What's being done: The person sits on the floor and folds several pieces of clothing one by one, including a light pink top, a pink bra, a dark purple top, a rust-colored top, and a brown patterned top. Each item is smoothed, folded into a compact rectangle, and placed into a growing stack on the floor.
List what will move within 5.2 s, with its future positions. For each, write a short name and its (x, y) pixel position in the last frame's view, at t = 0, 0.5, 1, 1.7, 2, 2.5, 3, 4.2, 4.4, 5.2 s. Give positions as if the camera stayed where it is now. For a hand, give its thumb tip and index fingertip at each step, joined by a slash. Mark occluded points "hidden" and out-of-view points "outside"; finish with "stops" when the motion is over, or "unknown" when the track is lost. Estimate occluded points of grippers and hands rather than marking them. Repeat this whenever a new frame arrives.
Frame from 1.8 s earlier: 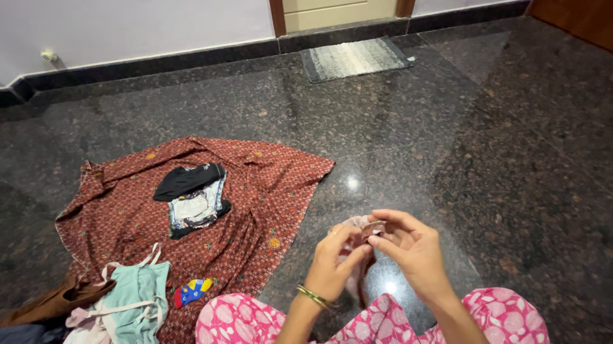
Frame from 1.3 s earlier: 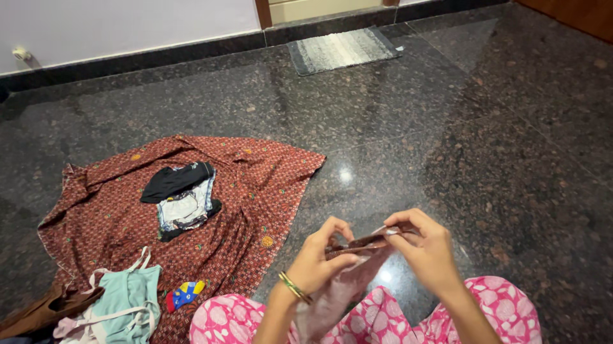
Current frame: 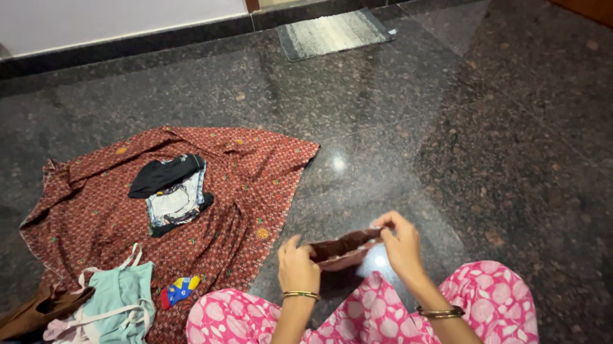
brown patterned shorts: (345, 250) (361, 262) (349, 264) (367, 260) (355, 251) (341, 212) (331, 241) (354, 272) (368, 248) (342, 247)
left hand: (310, 254)/(310, 250) (345, 228)/(344, 224) (329, 226)/(341, 227) (314, 219)/(320, 228) (326, 218)/(343, 225) (297, 210)/(306, 207) (281, 242)/(271, 244) (327, 224)/(326, 225) (306, 223)/(306, 226) (296, 226)/(305, 236)
right hand: (384, 231)/(379, 228) (382, 232)/(373, 221) (371, 256)/(364, 237) (379, 241)/(347, 220) (376, 220)/(354, 224) (372, 229)/(372, 208) (374, 219)/(370, 216) (390, 234)/(359, 232) (397, 214)/(369, 211) (369, 226)/(353, 214)

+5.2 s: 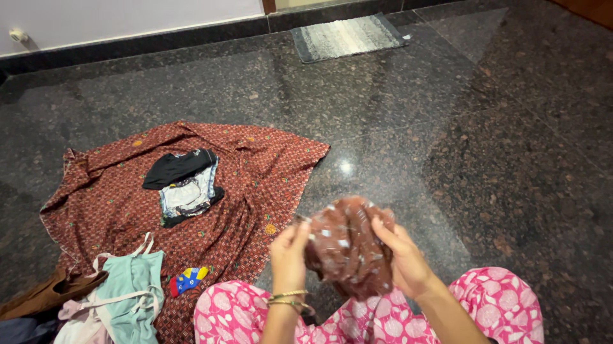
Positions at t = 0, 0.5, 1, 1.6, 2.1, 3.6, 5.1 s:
brown patterned shorts: (350, 247) (343, 241) (330, 237) (347, 226) (342, 204) (355, 258) (337, 266)
left hand: (304, 224)/(313, 234) (338, 230)/(333, 212) (291, 208)/(293, 201) (293, 226)/(295, 209) (273, 202)/(279, 172) (297, 241)/(311, 229) (275, 225)/(297, 195)
right hand: (377, 227)/(362, 214) (356, 243)/(348, 218) (386, 242)/(389, 232) (412, 199)/(404, 187) (416, 189)/(412, 163) (407, 206)/(410, 192) (383, 276)/(355, 246)

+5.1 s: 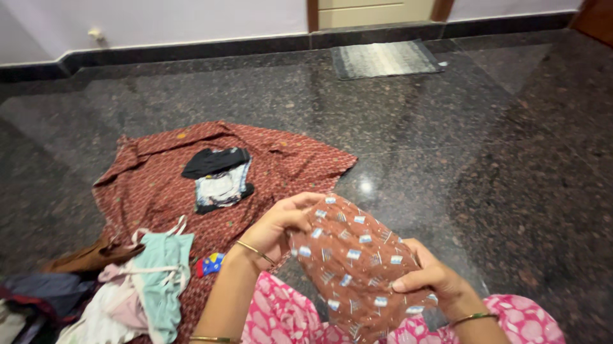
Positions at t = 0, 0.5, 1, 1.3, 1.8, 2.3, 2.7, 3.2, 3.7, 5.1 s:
brown patterned shorts: (359, 268) (229, 338) outside outside outside outside outside outside hidden hidden
mint green camisole bra: (161, 277) (161, 277) (161, 277) (161, 277) (161, 277) (161, 277) (161, 277) (161, 277) (161, 277) (421, 264)
left hand: (305, 221)/(327, 198) outside/(227, 318) outside outside outside outside outside outside outside/(138, 337) (427, 241)/(433, 235)
right hand: (402, 285)/(376, 254) outside/(245, 283) outside outside outside outside outside outside (173, 324)/(151, 311) (453, 227)/(459, 209)

